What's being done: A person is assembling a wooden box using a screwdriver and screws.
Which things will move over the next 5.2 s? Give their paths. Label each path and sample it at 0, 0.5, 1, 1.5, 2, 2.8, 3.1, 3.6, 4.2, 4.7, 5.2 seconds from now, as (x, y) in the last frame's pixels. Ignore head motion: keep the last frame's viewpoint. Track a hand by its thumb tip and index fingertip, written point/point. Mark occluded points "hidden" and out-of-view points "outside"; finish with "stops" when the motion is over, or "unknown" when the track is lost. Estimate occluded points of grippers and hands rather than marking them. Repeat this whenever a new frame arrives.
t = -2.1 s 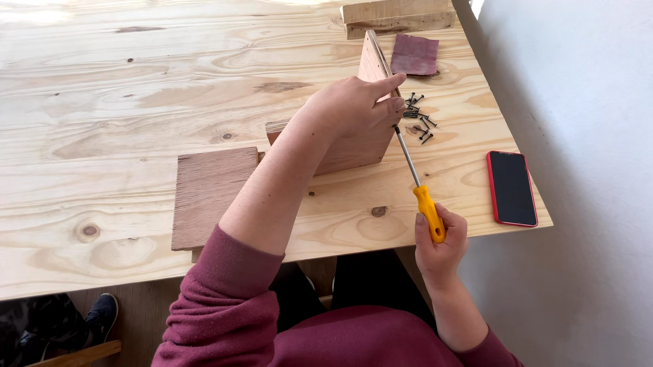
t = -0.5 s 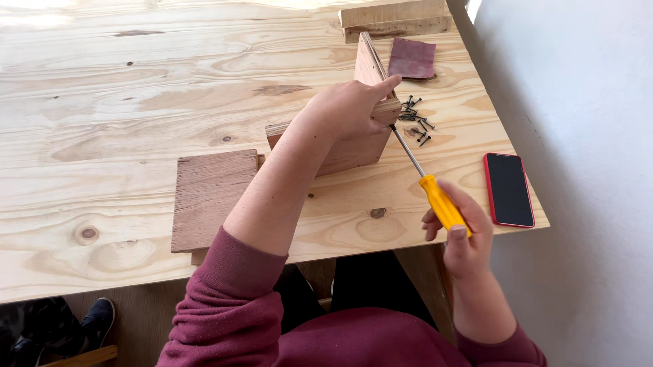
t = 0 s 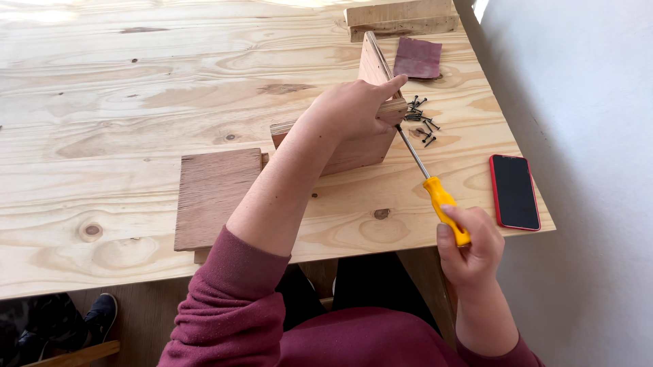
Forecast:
left hand: (387, 131)/(404, 77) (393, 129)/(405, 77) (405, 105)/(403, 78) (378, 139)/(400, 78) stops
right hand: (432, 226)/(438, 210) (437, 227)/(450, 211) (450, 219)/(459, 204) (447, 221)/(457, 208) (423, 229)/(435, 212) (462, 216)/(485, 205) (475, 219)/(478, 205) (461, 218)/(476, 209) (453, 224)/(474, 207) (467, 224)/(490, 212) (467, 230)/(487, 214)

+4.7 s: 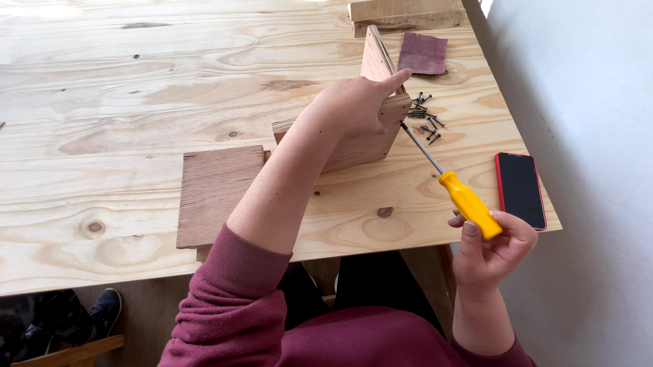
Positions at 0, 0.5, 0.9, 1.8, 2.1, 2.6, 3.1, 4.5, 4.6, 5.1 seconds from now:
yellow-handled screwdriver: (448, 180) (445, 182) (443, 186) (445, 186) (447, 183) (444, 185) (445, 184) (443, 204) (456, 208) (439, 201)
right hand: (473, 224)/(498, 211) (474, 229)/(494, 213) (461, 230)/(479, 208) (469, 229)/(469, 211) (470, 226)/(488, 216) (462, 225)/(472, 210) (460, 231)/(477, 212) (471, 238)/(473, 221) (466, 244)/(462, 216) (451, 214)/(427, 209)

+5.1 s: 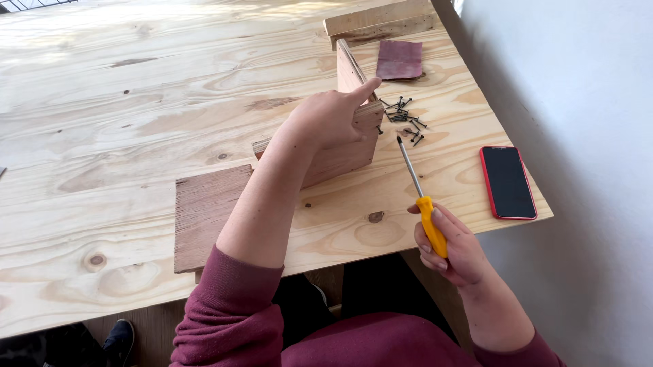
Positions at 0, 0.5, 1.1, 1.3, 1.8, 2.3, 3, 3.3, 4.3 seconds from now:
yellow-handled screwdriver: (423, 202) (412, 196) (416, 193) (416, 193) (412, 194) (414, 195) (400, 208) (394, 199) (393, 199)
right hand: (436, 213)/(413, 210) (424, 203)/(401, 204) (434, 200)/(409, 205) (434, 199)/(412, 204) (430, 202)/(406, 202) (411, 210)/(408, 204) (413, 205)/(409, 195) (398, 201)/(396, 181) (372, 133)/(371, 143)

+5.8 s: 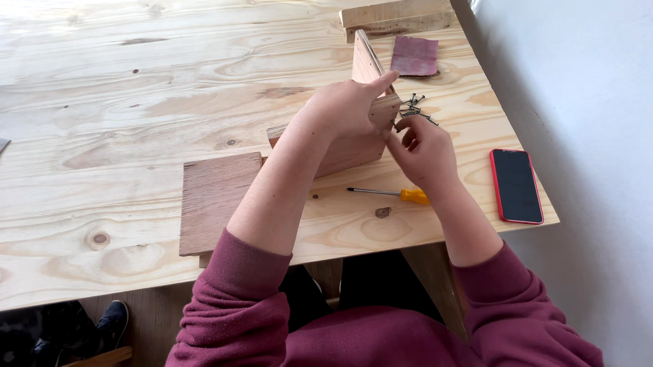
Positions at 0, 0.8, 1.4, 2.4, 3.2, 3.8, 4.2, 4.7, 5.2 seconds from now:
yellow-handled screwdriver: (401, 195) (401, 195) (401, 195) (401, 195) (401, 195) (401, 195) (401, 195) (407, 198) (423, 129)
square plywood panel with holes along two sides: (368, 68) (366, 69) (367, 69) outside (534, 182) (461, 190) (357, 221) (210, 202) (220, 206)
black screw: (394, 125) (417, 127) hidden hidden hidden hidden hidden hidden hidden
left hand: (377, 133)/(396, 75) (375, 134)/(393, 75) (375, 131)/(394, 74) (382, 118)/(361, 103) (361, 148)/(361, 147) (356, 173)/(360, 144) (311, 232)/(294, 191) (171, 211)/(144, 189) (203, 210)/(157, 192)
right hand: (388, 132)/(398, 130) (416, 136)/(426, 146) (421, 119)/(435, 107) outside/(504, 19) (583, 210)/(574, 175) (514, 218)/(511, 184) (412, 226)/(402, 209) (412, 208)/(418, 188) (422, 146)/(435, 127)

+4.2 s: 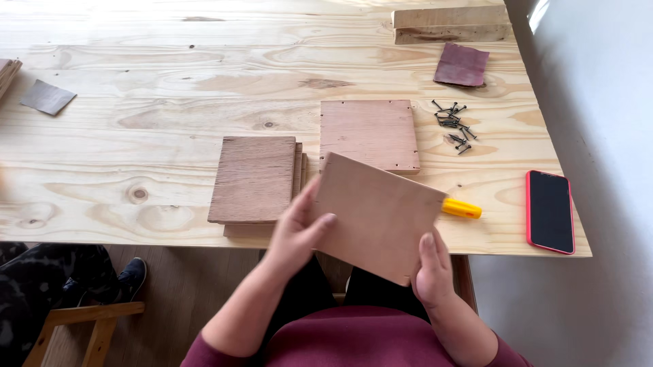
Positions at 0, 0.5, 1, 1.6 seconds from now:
yellow-handled screwdriver: (447, 206) (432, 201) (459, 137) (431, 136)
square plywood panel with holes along two sides: (377, 217) (240, 176) (250, 181) (252, 184)
left hand: (332, 217)/(322, 176) (204, 178)/(184, 154) (234, 181)/(195, 158) (191, 203)/(168, 186)
right hand: (432, 230)/(424, 213) (434, 214)/(443, 196) (455, 154)/(472, 137) (449, 113)/(461, 98)

